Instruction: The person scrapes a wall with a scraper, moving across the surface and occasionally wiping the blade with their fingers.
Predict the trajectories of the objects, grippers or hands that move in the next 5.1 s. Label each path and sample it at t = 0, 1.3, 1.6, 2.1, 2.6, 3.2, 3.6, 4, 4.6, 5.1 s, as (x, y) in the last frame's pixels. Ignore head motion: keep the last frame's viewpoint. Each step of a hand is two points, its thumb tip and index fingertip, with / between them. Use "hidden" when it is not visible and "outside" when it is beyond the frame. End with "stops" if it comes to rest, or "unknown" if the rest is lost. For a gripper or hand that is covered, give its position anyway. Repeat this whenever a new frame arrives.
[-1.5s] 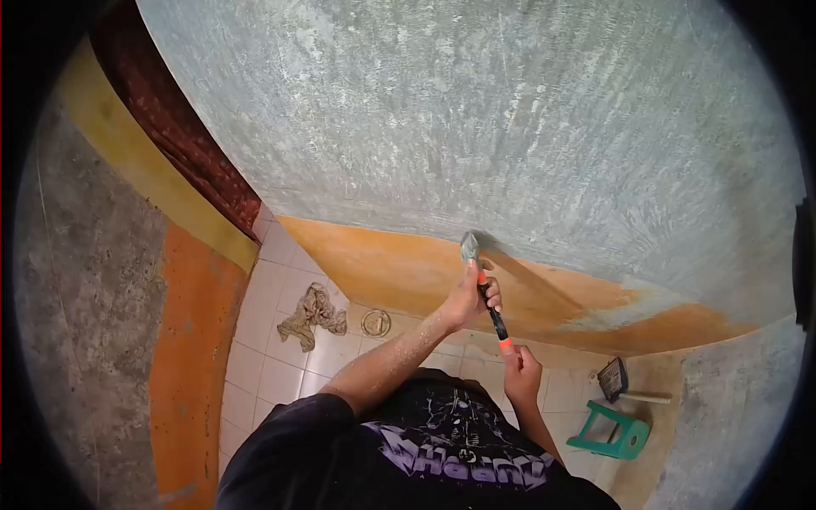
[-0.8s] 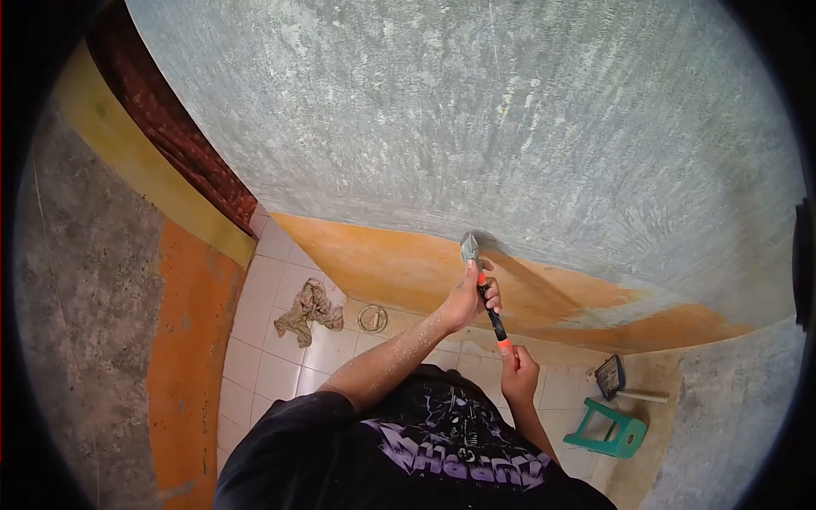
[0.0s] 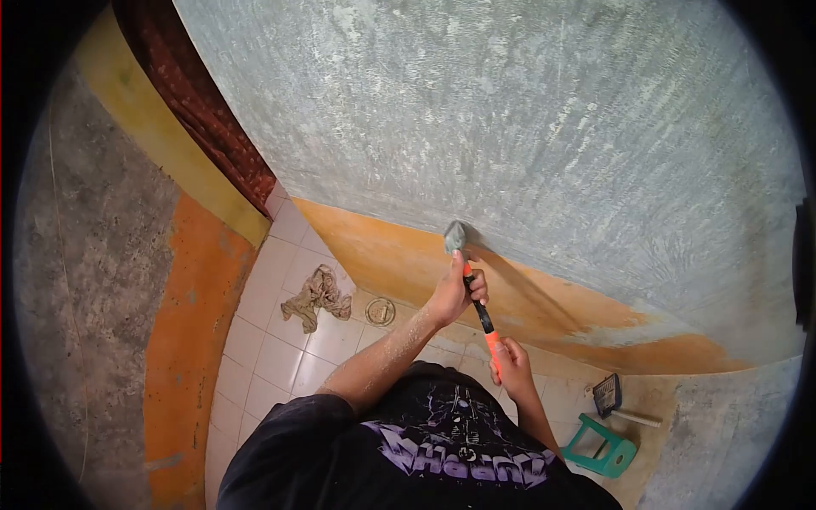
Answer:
paint-covered scraping tool with orange and black handle: (476, 296) (508, 311) (504, 310) (491, 303) (455, 283) (484, 303) (486, 305) (493, 309) (495, 307) (479, 299)
left hand: (454, 250)/(478, 262) (490, 264)/(509, 277) (489, 263)/(508, 274) (473, 256)/(495, 266) (427, 241)/(454, 248) (465, 256)/(489, 268) (466, 257)/(490, 269) (475, 260)/(497, 272) (474, 260)/(498, 271) (457, 252)/(481, 263)
right hand: (497, 342)/(492, 349) (524, 353)/(520, 364) (517, 355)/(512, 363) (509, 347)/(505, 355) (481, 327)/(479, 338) (503, 349)/(498, 355) (504, 349)/(497, 353) (508, 352)/(502, 356) (511, 348)/(505, 354) (500, 342)/(494, 347)

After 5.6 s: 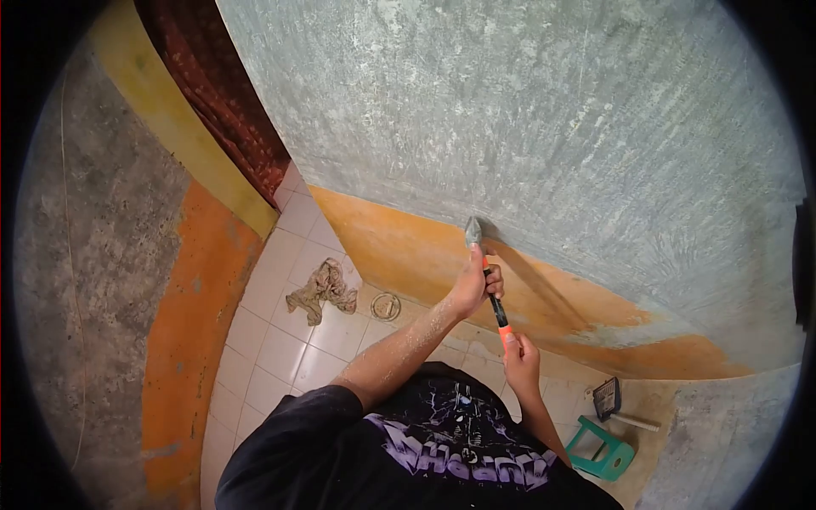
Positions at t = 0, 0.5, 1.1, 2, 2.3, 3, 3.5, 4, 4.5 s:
paint-covered scraping tool with orange and black handle: (492, 291) (466, 282) (449, 276) (430, 280) (462, 296) (541, 314) (544, 315) (546, 313) (539, 312)
left hand: (472, 242)/(495, 256) (447, 234)/(472, 246) (425, 226)/(452, 239) (420, 227)/(439, 244) (463, 247)/(474, 262) (547, 277)/(545, 286) (541, 271)/(547, 282) (540, 267)/(550, 279) (534, 268)/(544, 278)
right hand: (507, 335)/(502, 341) (486, 328)/(484, 335) (464, 322)/(465, 328) (439, 325)/(435, 326) (473, 343)/(462, 342) (555, 351)/(543, 368) (556, 351)/(546, 368) (561, 348)/(551, 365) (553, 348)/(544, 365)

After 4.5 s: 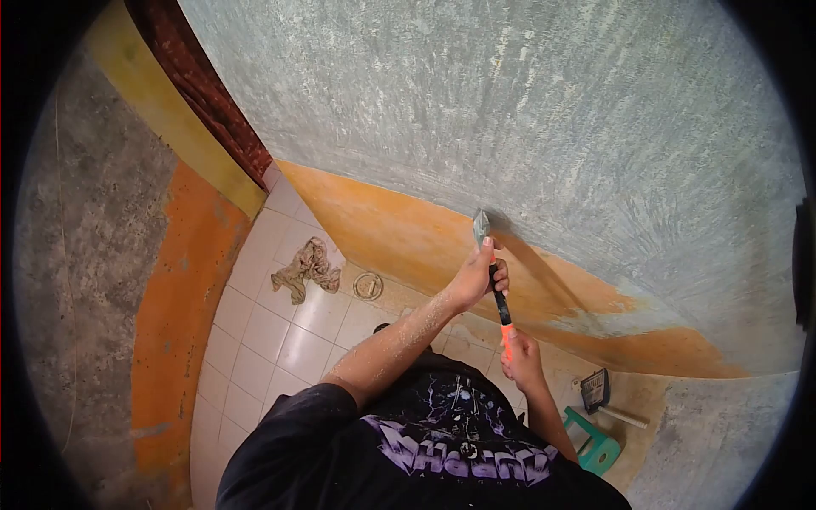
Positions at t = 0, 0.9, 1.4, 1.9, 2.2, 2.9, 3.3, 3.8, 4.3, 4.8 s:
paint-covered scraping tool with orange and black handle: (497, 288) (499, 289) (487, 283) (485, 280) (478, 276) (467, 269) (429, 250) (397, 241) (371, 234) (344, 225)
left hand: (489, 238)/(503, 251) (488, 237)/(503, 250) (476, 232)/(492, 245) (470, 227)/(490, 240) (462, 223)/(482, 236) (449, 218)/(469, 230) (403, 200)/(426, 212) (374, 192)/(396, 203) (349, 186)/(371, 198) (322, 178)/(344, 190)
right hand: (514, 329)/(505, 347) (516, 329)/(505, 346) (508, 324)/(499, 342) (505, 320)/(496, 338) (502, 316)/(493, 334) (492, 309)/(485, 330) (457, 288)/(453, 309) (422, 275)/(420, 298) (394, 267)/(393, 287) (365, 256)/(367, 277)

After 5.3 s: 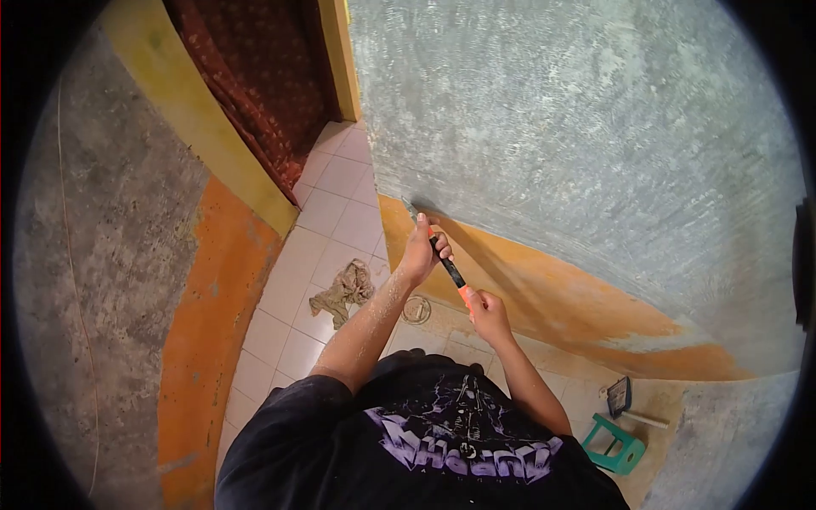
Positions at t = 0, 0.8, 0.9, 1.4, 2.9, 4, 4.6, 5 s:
paint-covered scraping tool with orange and black handle: (446, 263) (435, 273) (462, 286) (524, 306) (498, 288) (475, 280) (488, 289) (488, 289)
left hand: (418, 213)/(439, 223) (409, 227)/(427, 237) (447, 240)/(460, 251) (529, 265)/(531, 274) (498, 248)/(497, 260) (474, 237)/(473, 250) (489, 246)/(489, 260) (488, 245)/(490, 258)
right hand: (469, 290)/(469, 311) (457, 302)/(457, 316) (481, 317)/(477, 330) (532, 342)/(522, 356) (512, 323)/(507, 340) (491, 317)/(489, 334) (501, 327)/(496, 345) (500, 325)/(497, 344)

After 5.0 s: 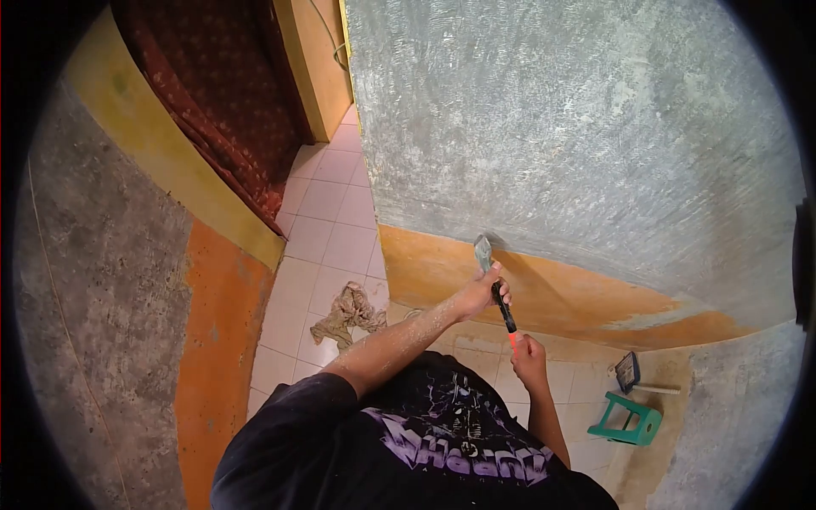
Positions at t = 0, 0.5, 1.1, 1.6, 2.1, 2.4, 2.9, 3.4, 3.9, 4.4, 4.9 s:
paint-covered scraping tool with orange and black handle: (501, 303) (477, 300) (476, 297) (482, 299) (470, 296) (470, 298) (460, 296) stops
left hand: (497, 262)/(499, 274) (472, 257)/(479, 267) (469, 256)/(475, 267) (476, 258)/(484, 268) (464, 256)/(472, 265) (460, 254)/(467, 263) (453, 252)/(460, 262) (454, 253)/(461, 263) (443, 249)/(451, 259) stops
right hand: (517, 335)/(516, 353) (494, 330)/(493, 347) (493, 329)/(492, 346) (498, 332)/(497, 349) (488, 328)/(487, 346) (485, 327)/(485, 346) (478, 326)/(477, 345) (479, 326)/(477, 345) (470, 324)/(470, 341) (468, 325)/(468, 344) (472, 329)/(472, 348)

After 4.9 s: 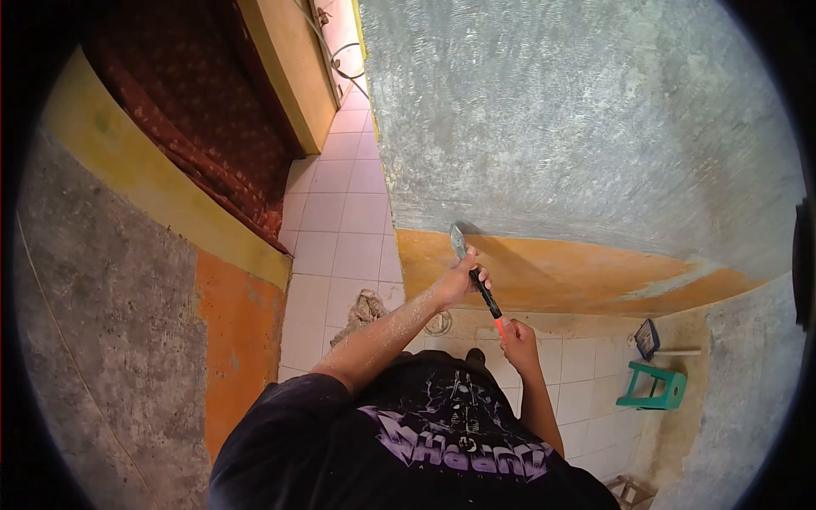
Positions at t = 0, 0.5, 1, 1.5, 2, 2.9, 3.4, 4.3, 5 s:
paint-covered scraping tool with orange and black handle: (485, 292) (492, 291) (473, 291) (474, 288) (479, 291) (471, 289) (451, 284) (433, 279) (439, 286)
left hand: (470, 248)/(480, 257) (481, 247)/(491, 258) (461, 248)/(470, 256) (459, 246)/(468, 253) (466, 247)/(474, 255) (453, 244)/(465, 252) (430, 240)/(442, 248) (406, 234)/(423, 241) (415, 245)/(431, 253)
right hand: (504, 320)/(506, 339) (512, 321)/(511, 341) (492, 316)/(494, 336) (495, 313)/(495, 332) (498, 317)/(497, 337) (492, 313)/(495, 333) (476, 308)/(481, 328) (457, 303)/(463, 322) (466, 311)/(472, 328)

